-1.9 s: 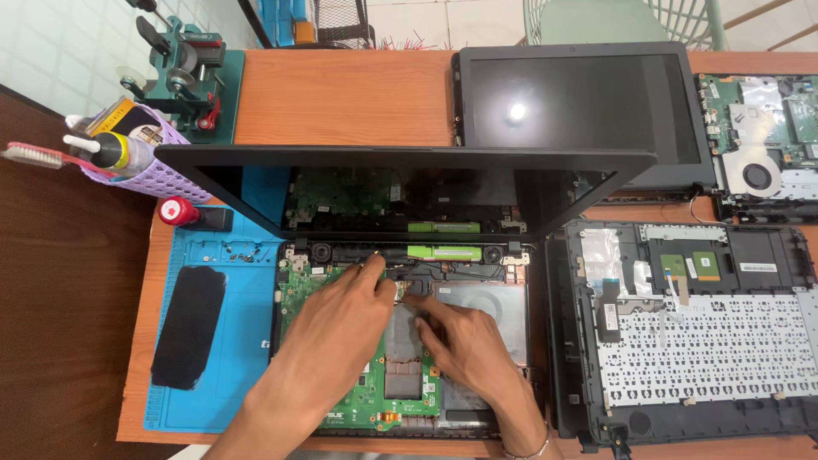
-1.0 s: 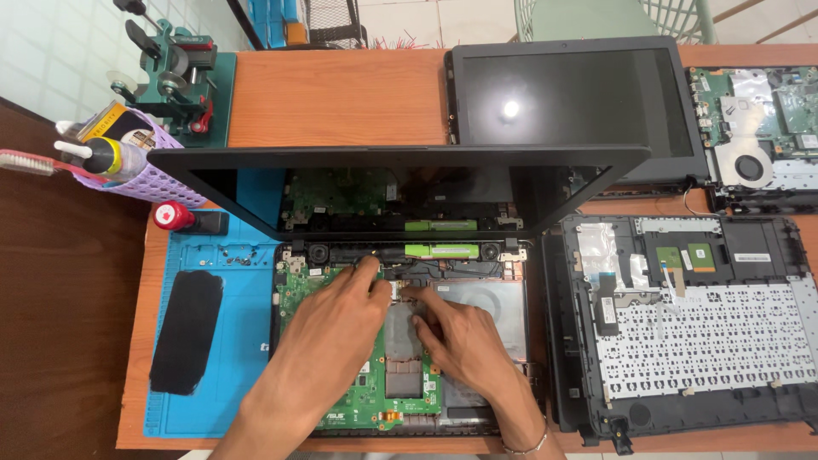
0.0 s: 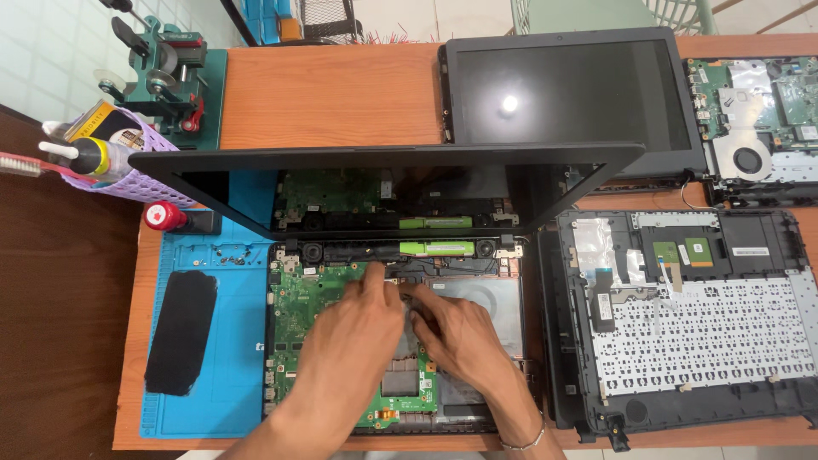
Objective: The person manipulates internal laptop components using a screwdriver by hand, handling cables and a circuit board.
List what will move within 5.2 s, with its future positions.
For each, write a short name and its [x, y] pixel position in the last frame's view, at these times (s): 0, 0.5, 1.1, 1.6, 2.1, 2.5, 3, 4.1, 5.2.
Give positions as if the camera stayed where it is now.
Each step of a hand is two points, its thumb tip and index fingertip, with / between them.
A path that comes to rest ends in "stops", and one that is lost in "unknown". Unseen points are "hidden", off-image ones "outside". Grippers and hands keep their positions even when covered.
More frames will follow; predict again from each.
lime green screwdriver: hidden hidden hidden hidden hidden hidden hidden [356, 302] [248, 321]
left hand: [357, 329]/[367, 300] [375, 320]/[381, 300] [375, 322]/[387, 296] [391, 305]/[368, 285] [365, 322]/[370, 298] [359, 327]/[368, 303] [363, 329]/[369, 307] [360, 313]/[346, 307] [234, 336]/[233, 318]
right hand: [420, 321]/[410, 296] [418, 319]/[414, 303] [417, 317]/[414, 302] [420, 319]/[408, 288] [418, 319]/[407, 291] [418, 317]/[405, 285] [416, 316]/[404, 286] [413, 318]/[407, 288] [336, 325]/[328, 288]

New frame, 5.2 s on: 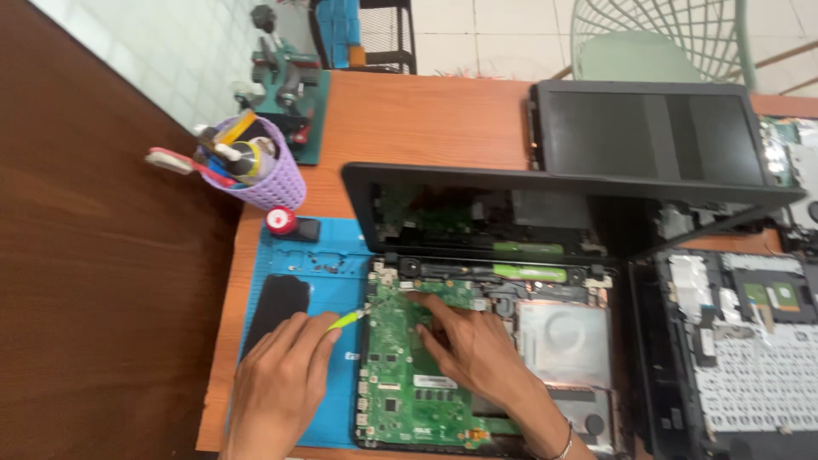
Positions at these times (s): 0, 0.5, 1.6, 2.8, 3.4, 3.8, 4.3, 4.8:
lime green screwdriver: [345, 321] [306, 306] [292, 297] [267, 293] [275, 297] [281, 299] [277, 298] [273, 299]
left hand: [332, 335]/[330, 318] [293, 323]/[293, 304] [278, 314]/[283, 297] [265, 297]/[255, 288] [276, 301]/[266, 291] [284, 302]/[275, 293] [269, 303]/[267, 294] [264, 303]/[265, 295]
right hand: [422, 332]/[413, 294] [365, 323]/[357, 276] [348, 306]/[341, 265] [341, 301]/[330, 262] [339, 303]/[333, 266] [343, 302]/[340, 264] [328, 281]/[324, 257] [327, 274]/[326, 266]

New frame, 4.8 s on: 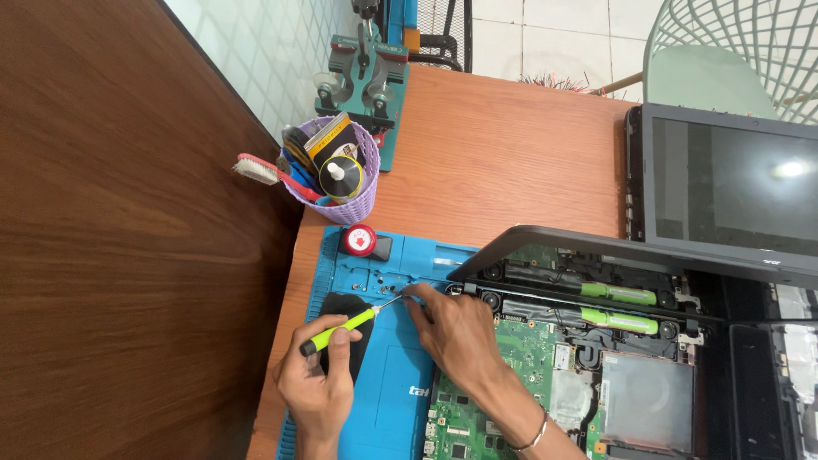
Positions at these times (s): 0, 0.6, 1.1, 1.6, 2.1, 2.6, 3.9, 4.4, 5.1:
lime green screwdriver: [351, 325] [352, 323] [350, 325] [405, 369] [488, 392] [533, 399] [559, 398] [562, 402] [569, 399]
tiny screw: [404, 295] [403, 296] [407, 307] [481, 350] [558, 377] [588, 375] [618, 378] [612, 383] [606, 387]
left hand: [343, 329]/[341, 318] [342, 329]/[339, 316] [336, 327]/[337, 317] [379, 371]/[384, 361] [472, 393]/[468, 379] [523, 407]/[516, 387] [548, 402]/[543, 387] [556, 406]/[545, 392] [567, 403]/[554, 388]
right hand: [411, 303]/[409, 293] [412, 304]/[411, 282] [410, 316]/[410, 301] [493, 354]/[484, 344] [558, 373]/[554, 370] [585, 370]/[578, 367] [615, 378]/[609, 374] [601, 381]/[598, 375] [589, 392]/[585, 371]

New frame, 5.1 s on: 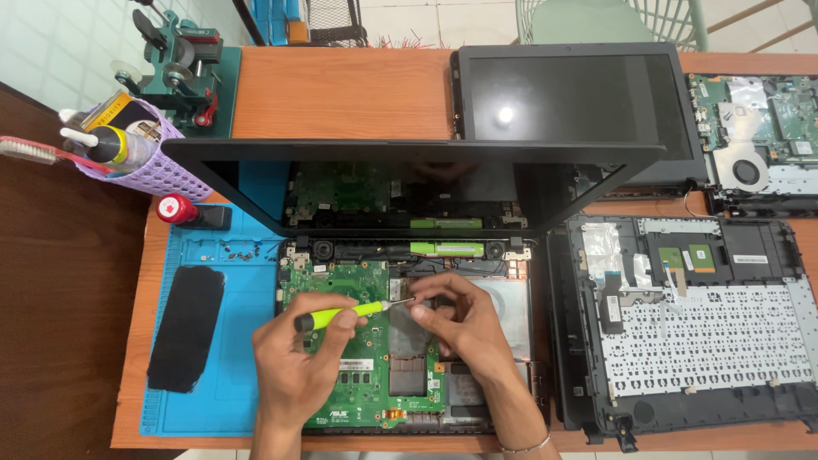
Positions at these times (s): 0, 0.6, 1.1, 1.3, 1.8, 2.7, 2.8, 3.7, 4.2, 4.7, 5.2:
lime green screwdriver: [358, 310] [367, 307] [368, 303] [371, 302] [392, 306] hidden hidden hidden hidden hidden hidden
left hand: [351, 313]/[348, 304] [370, 305]/[359, 301] [377, 301]/[366, 297] [382, 301]/[370, 298] [398, 314]/[391, 303] [367, 323]/[380, 294] [383, 317]/[392, 295] [376, 310]/[377, 296] [375, 323]/[381, 298] [380, 317]/[386, 299] [387, 319]/[391, 300]
right hand: [414, 310]/[415, 293] [425, 315]/[411, 287] [433, 319]/[412, 290] [434, 318]/[413, 293] [433, 317]/[410, 287] [431, 316]/[412, 291] stops

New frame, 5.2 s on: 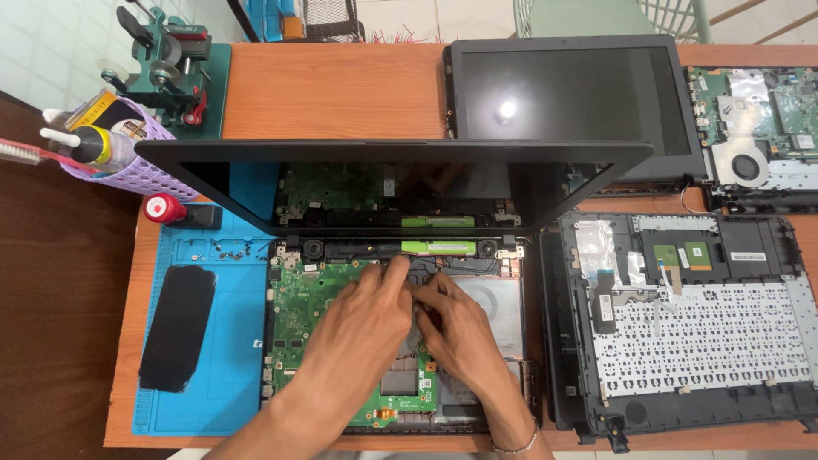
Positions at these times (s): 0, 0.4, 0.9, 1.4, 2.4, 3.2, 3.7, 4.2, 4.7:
lime green screwdriver: hidden hidden hidden hidden [329, 324] [362, 312] [379, 305] hidden hidden
left hand: [379, 318]/[383, 298] [366, 324]/[373, 298] [361, 315]/[365, 293] [360, 318]/[372, 292] [335, 326]/[330, 316] [363, 317]/[351, 315] [374, 315]/[362, 315] [370, 318]/[385, 303] [368, 306]/[381, 282]
right hand: [420, 313]/[405, 289] [420, 315]/[406, 288] [421, 312]/[408, 284] [420, 313]/[408, 281] [410, 311]/[404, 282] stops

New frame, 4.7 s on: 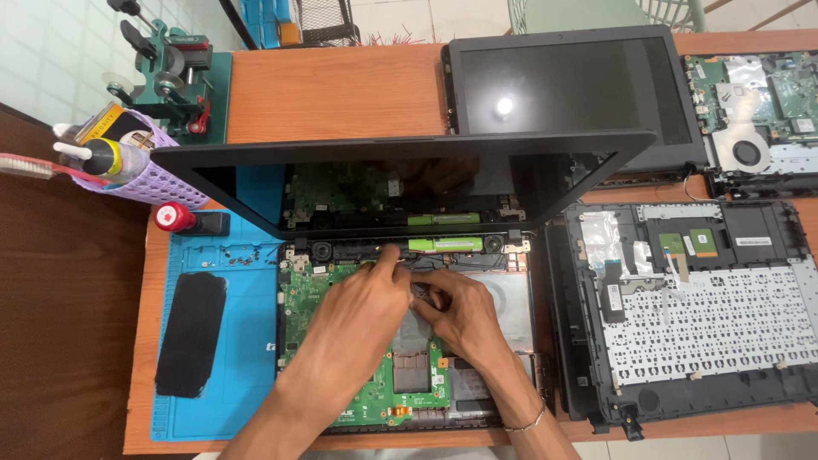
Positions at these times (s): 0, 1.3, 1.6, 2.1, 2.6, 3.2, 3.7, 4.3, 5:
lime green screwdriver: hidden hidden hidden hidden [327, 299] [337, 300] [349, 299] hidden hidden
left hand: [375, 305]/[387, 280] [381, 304]/[388, 289] [381, 314]/[394, 291] [371, 306]/[381, 283] [343, 301]/[324, 290] [354, 302]/[333, 298] [363, 304]/[342, 300] [384, 305]/[366, 296] [389, 302]/[382, 290]

